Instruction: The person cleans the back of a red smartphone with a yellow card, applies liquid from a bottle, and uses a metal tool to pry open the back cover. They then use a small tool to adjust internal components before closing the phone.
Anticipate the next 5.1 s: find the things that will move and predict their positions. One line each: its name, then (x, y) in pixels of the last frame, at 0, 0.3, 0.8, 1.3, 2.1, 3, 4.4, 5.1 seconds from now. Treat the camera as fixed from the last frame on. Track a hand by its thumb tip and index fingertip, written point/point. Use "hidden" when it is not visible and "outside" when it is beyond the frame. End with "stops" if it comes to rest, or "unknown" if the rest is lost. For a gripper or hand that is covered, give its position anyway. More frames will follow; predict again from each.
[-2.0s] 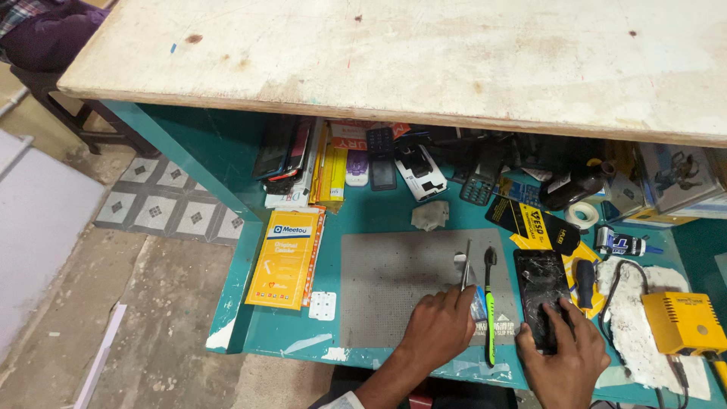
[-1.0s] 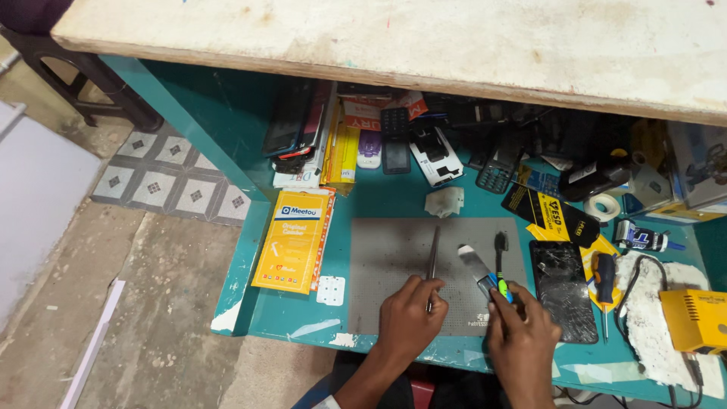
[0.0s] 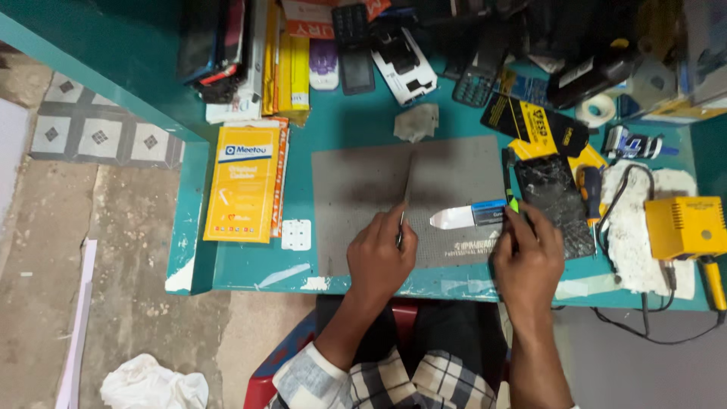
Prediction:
red Vivo smartphone with cracked screen: (554, 206) (554, 206) (554, 206) (554, 206) (570, 215) (415, 203) (402, 248) (382, 237)
metal tweezers: (406, 199) (418, 189) (387, 172) (445, 192) (491, 201) stops
metal pry blade with blue and black handle: (469, 215) (470, 214) (469, 214) (479, 217) (487, 221) (493, 234) stops
green and black toothbrush: (512, 201) (519, 199) (508, 194) (539, 192) (507, 216) stops
left hand: (404, 223)/(403, 204) (400, 220)/(397, 200) (349, 205)/(346, 196) (403, 226)/(401, 215) (484, 241)/(475, 201) (381, 197)/(402, 158) (350, 267)/(406, 223) (331, 212)/(412, 216)
right hand: (512, 228)/(511, 206) (500, 224)/(503, 202) (502, 228)/(497, 206) (516, 229)/(528, 211) (557, 225)/(598, 207) (418, 196)/(410, 168) (434, 276)/(401, 251) (398, 282)/(380, 279)

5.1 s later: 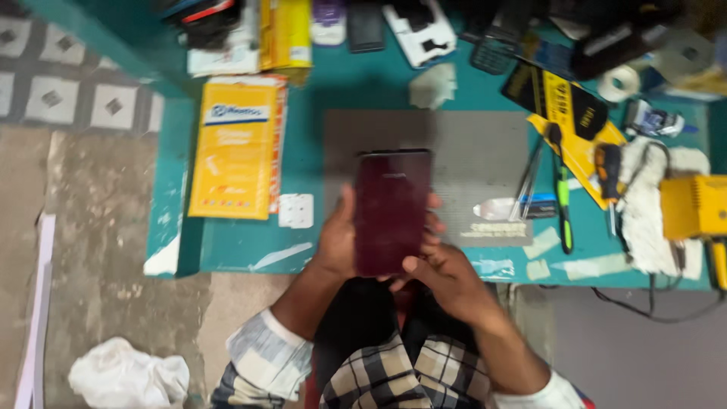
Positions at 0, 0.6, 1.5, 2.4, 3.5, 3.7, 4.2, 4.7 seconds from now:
black and yellow ESD plastic card: (556, 100) (547, 88) (472, 208) (495, 198) (484, 169) (504, 211) (505, 207) (491, 216)
left hand: (339, 187)/(427, 189) (362, 182)/(431, 186) (358, 181)/(422, 192) (345, 181)/(412, 161) (356, 186)/(427, 182) (359, 184)/(428, 195) stops
right hand: (409, 261)/(389, 258) (540, 111)/(577, 88) (467, 207)/(444, 139) (472, 209)/(475, 196) (446, 163)/(463, 158) (447, 197)/(454, 173) (434, 181)/(451, 167) (432, 198)/(441, 169)

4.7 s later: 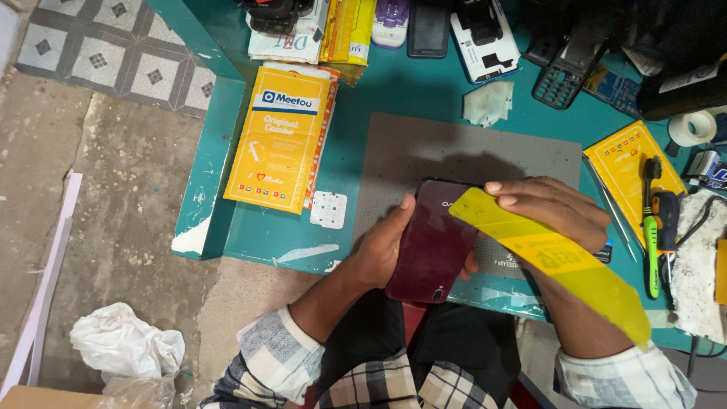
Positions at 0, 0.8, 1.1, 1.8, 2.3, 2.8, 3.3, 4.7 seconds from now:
black and yellow ESD plastic card: (553, 259) (553, 276) (543, 284) (547, 293) (577, 261) (565, 257) (556, 249) (564, 142)
left hand: (405, 193)/(472, 222) (409, 210)/(470, 230) (406, 207)/(468, 223) (410, 213)/(463, 231) (407, 208)/(471, 228) (408, 199)/(473, 229) (409, 195)/(468, 222) (402, 186)/(470, 205)
right hand: (481, 226)/(499, 198) (488, 255)/(503, 217) (471, 272)/(496, 227) (474, 278)/(502, 237) (495, 233)/(509, 210) (488, 231)/(502, 207) (489, 231)/(495, 202) (489, 180)/(498, 166)

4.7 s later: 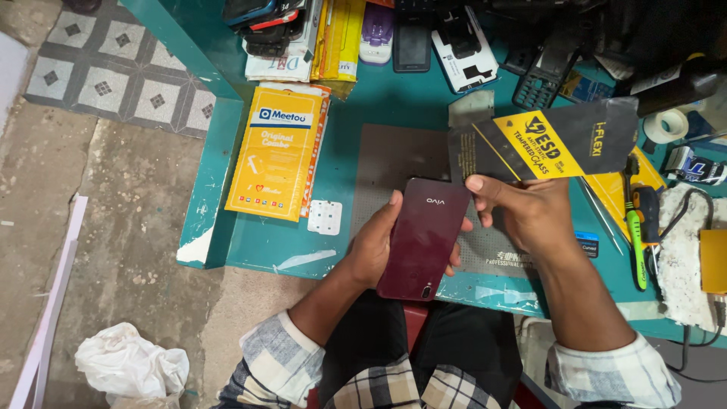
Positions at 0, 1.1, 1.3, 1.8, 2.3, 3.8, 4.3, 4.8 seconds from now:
red Vivo smartphone with cracked screen: (423, 240) (408, 226) (408, 222) (401, 222) (393, 202) (400, 209) (415, 227) (423, 244)
black and yellow ESD plastic card: (542, 141) (507, 150) (496, 155) (490, 158) (481, 165) (492, 158) (507, 143) (519, 144)
left hand: (392, 190)/(458, 206) (363, 179)/(438, 192) (365, 175)/(431, 185) (359, 175)/(410, 176) (341, 163)/(401, 154) (352, 169)/(415, 171) (382, 173)/(444, 188) (408, 187)/(459, 214)
right hand: (474, 181)/(483, 167) (457, 195)/(459, 182) (446, 197)/(455, 197) (439, 195)/(442, 208) (432, 212)/(427, 189) (435, 198)/(445, 204) (459, 187)/(465, 186) (478, 196)/(483, 188)

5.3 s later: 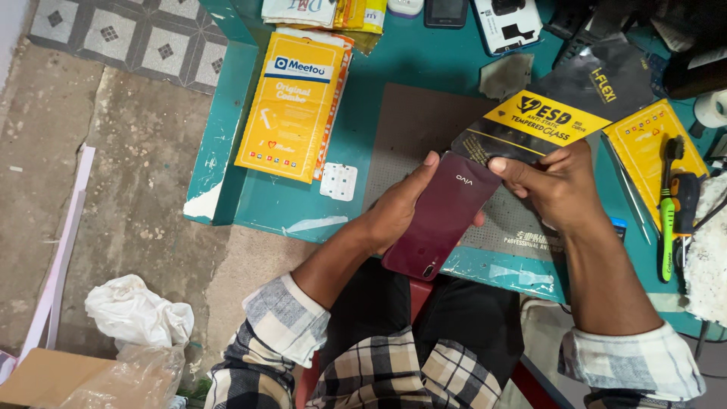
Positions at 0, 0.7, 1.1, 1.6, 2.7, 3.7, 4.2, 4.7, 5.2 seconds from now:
black and yellow ESD plastic card: (551, 109) (548, 98) (549, 128) (539, 128) (522, 101) (510, 98) stops
dark brown bottle: (695, 66) (695, 66) (695, 66) (695, 66) (695, 66) (543, 110) stops
left hand: (430, 151)/(482, 181) (433, 155)/(486, 188) (424, 152)/(481, 185) (424, 154)/(483, 181) (414, 139)/(484, 170) (420, 146)/(481, 171) stops
right hand: (497, 164)/(514, 168) (531, 143)/(525, 144) (499, 166)/(514, 138) (498, 165)/(508, 143) (726, 84)/outside (552, 131)/(520, 102) (521, 110)/(509, 113) (528, 121)/(504, 114) (528, 123)/(507, 116)

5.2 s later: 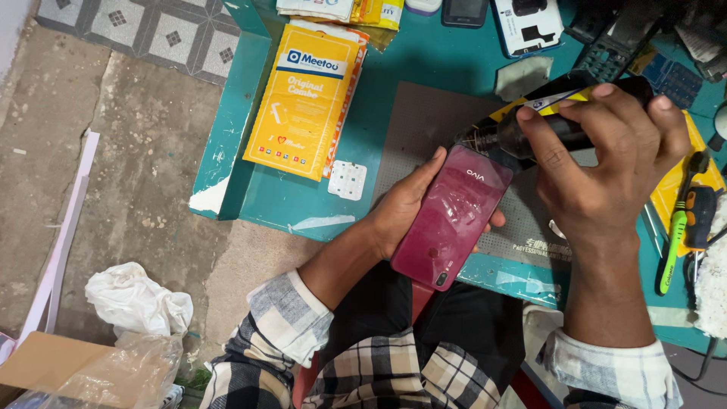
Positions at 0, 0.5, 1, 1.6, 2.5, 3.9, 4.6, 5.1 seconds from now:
black and yellow ESD plastic card: (530, 106) (531, 106) (531, 106) (532, 108) (532, 108) (518, 101) (524, 97) (554, 127)
dark brown bottle: (568, 122) (570, 122) (570, 122) (572, 122) (573, 123) (664, 84) (670, 93) (670, 93)
left hand: (437, 146)/(495, 179) (438, 146)/(495, 180) (436, 145)/(495, 181) (436, 146)/(493, 179) (436, 146)/(494, 180) (419, 139)/(484, 167) (415, 140)/(485, 169) (439, 156)/(495, 196)
right hand: (546, 131)/(526, 123) (548, 138)/(527, 127) (550, 139)/(531, 129) (550, 140)/(530, 126) (550, 134)/(530, 124) (615, 107)/(661, 94) (570, 125)/(532, 124) (511, 152)/(527, 123)

